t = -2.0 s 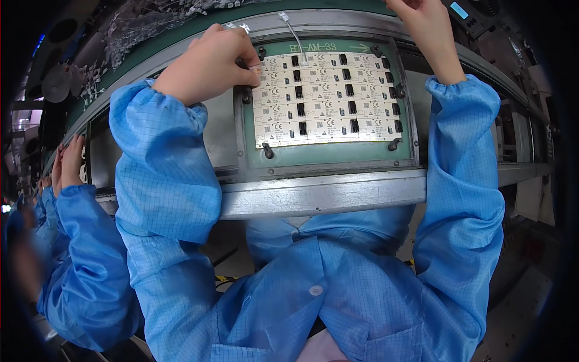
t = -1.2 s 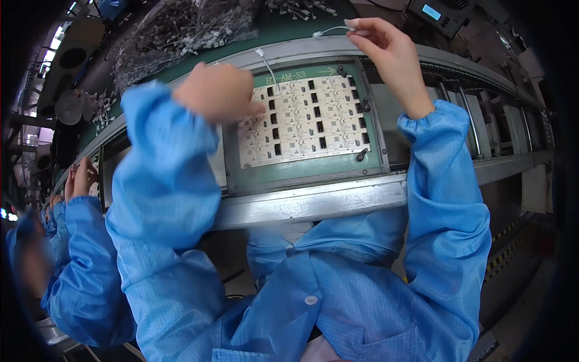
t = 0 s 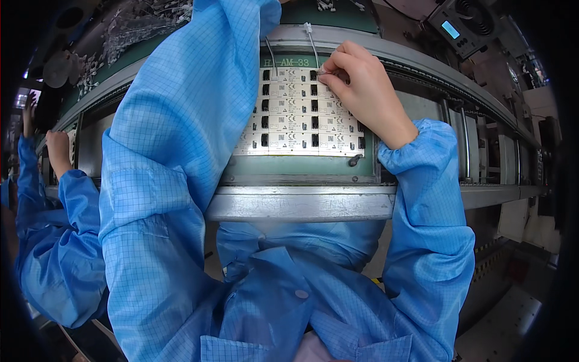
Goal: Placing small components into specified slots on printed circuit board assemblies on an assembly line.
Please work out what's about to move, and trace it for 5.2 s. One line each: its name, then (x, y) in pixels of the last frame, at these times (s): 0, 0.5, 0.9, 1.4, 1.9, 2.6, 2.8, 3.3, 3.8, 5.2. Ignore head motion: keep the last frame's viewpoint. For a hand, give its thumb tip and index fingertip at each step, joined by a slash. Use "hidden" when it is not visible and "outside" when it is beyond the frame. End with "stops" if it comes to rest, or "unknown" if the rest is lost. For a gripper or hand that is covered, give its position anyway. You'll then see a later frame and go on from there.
short grey cable with white connectors: hidden hidden hidden (291, 19) (274, 49) (280, 56) (283, 59) (286, 63) (282, 69) (282, 69)
short grey cable with white connectors: hidden hidden hidden (286, 12) (228, 61) (236, 66) (241, 68) (239, 69) (234, 54) (241, 82)
left hand: outside outside (295, 24)/(294, 18) (295, 30)/(290, 16) (225, 85)/(231, 75) (229, 97)/(229, 90) (234, 100)/(235, 90) (234, 101)/(230, 95) (226, 108)/(223, 104) (266, 6)/outside
right hand: (324, 76)/(329, 70) (325, 78)/(325, 74) (335, 57)/(331, 52) (303, 28)/(303, 20) (283, 69)/(283, 64) (286, 86)/(291, 79) (288, 89)/(294, 76) (293, 93)/(298, 90) (331, 22)/(339, 16) (387, 28)/(378, 16)

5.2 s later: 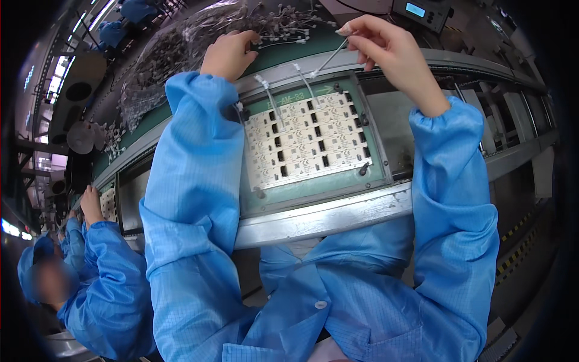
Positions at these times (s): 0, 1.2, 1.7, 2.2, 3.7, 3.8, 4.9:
short grey cable with white connectors: (332, 54) (315, 96) (322, 91) (319, 92) (327, 103) stops
short grey cable with white connectors: hidden (234, 78) (230, 88) hidden (255, 162) (256, 162) (243, 162)
left hand: (252, 53)/(254, 42) (221, 84)/(215, 71) (220, 93)/(222, 88) (219, 92)/(222, 89) (254, 178)/(252, 174) (255, 179)/(253, 174) (257, 177)/(257, 172)
right hand: (353, 39)/(342, 31) (329, 119)/(334, 114) (342, 112)/(342, 105) (334, 108)/(337, 100) (354, 64)/(348, 60) (354, 65)/(349, 61) (353, 58)/(347, 52)

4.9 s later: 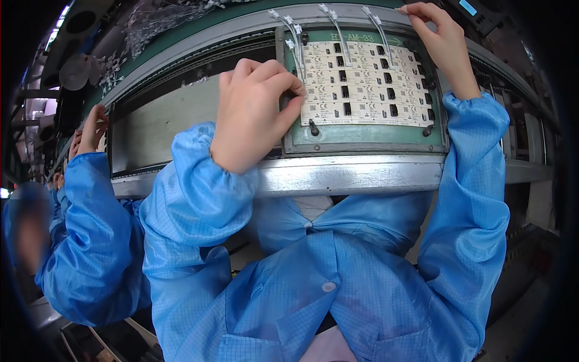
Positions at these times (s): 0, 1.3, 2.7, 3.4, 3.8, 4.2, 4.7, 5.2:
short grey cable with white connectors: hidden hidden hidden (329, 78) (263, 23) (306, 85) (308, 93) (306, 76)
left hand: (295, 100)/(298, 93) (293, 93)/(301, 76) outside (309, 121)/(316, 109) (264, 76)/(270, 66) (298, 121)/(300, 113) (303, 125)/(304, 119) (297, 111)/(302, 105)
right hand: (417, 20)/(411, 13) outside (405, 88)/(407, 84) outside outside outside outside outside

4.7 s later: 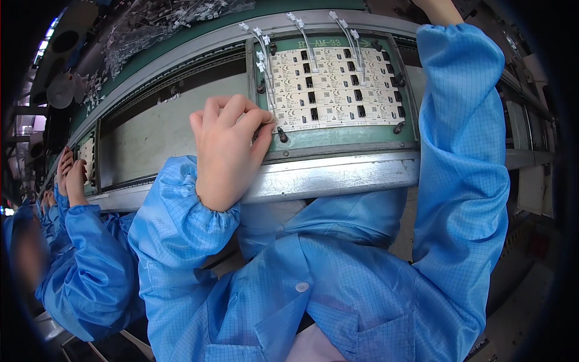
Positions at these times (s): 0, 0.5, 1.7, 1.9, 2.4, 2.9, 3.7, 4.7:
short grey cable with white connectors: (269, 93) (265, 77) (273, 88) stops
short grey cable with white connectors: hidden hidden hidden hidden hidden outside (322, 57) (312, 57)
left hand: (267, 125)/(267, 119) (259, 113)/(263, 106) outside outside outside outside (309, 91)/(307, 87) (306, 94)/(306, 91)
right hand: outside outside (326, 78)/(330, 70) (326, 76)/(331, 69) (334, 77)/(335, 72) (334, 82)/(333, 80) outside outside

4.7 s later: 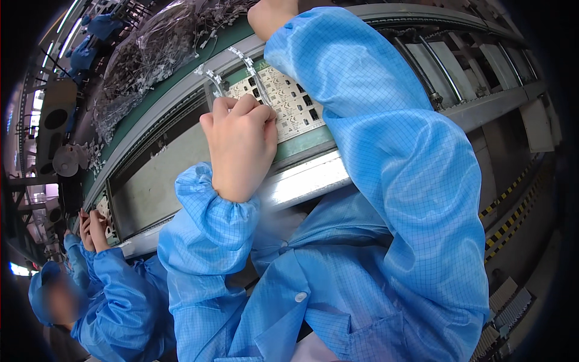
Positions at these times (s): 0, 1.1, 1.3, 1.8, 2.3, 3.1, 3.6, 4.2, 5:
short grey cable with white connectors: (261, 91) (274, 91) stops
short grey cable with white connectors: hidden (326, 20) (318, 64) (298, 75) (302, 74) hidden hidden (308, 80) (308, 80)
left hand: (268, 123)/(268, 120) (216, 32)/(211, 28) (212, 28)/(208, 23) (213, 32)/(211, 31) (161, 15)/(159, 24) (293, 136)/(293, 130) (294, 134)/(292, 129) (289, 137)/(285, 134) (282, 143)/(282, 136)
right hand: (257, 19)/(258, 20) (345, 28)/(343, 21) (343, 83)/(340, 75) (330, 94)/(334, 89) (330, 97)/(333, 94) (252, 19)/(260, 12) (241, 16)/(246, 11) outside outside

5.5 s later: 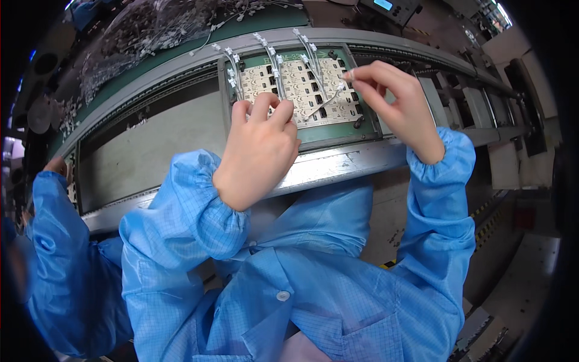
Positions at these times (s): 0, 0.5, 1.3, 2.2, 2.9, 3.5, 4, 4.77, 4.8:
short grey cable with white connectors: (326, 102) (304, 109) (333, 88) (332, 89) (335, 88) (336, 89) hidden hidden hidden
left hand: (291, 139)/(285, 133) (276, 106)/(279, 94) (273, 114)/(277, 102) (271, 119)/(276, 110) (274, 125)/(279, 115) (282, 123)/(284, 112) (326, 67)/(306, 48) (312, 65)/(305, 55) (311, 64)/(305, 54)
right hand: (357, 86)/(348, 76) (337, 107)/(332, 101) (348, 112)/(348, 106) (347, 114)/(348, 109) (352, 114)/(351, 108) (366, 99)/(348, 96) (318, 37)/(307, 34) (336, 45)/(332, 41) (336, 44)/(333, 41)

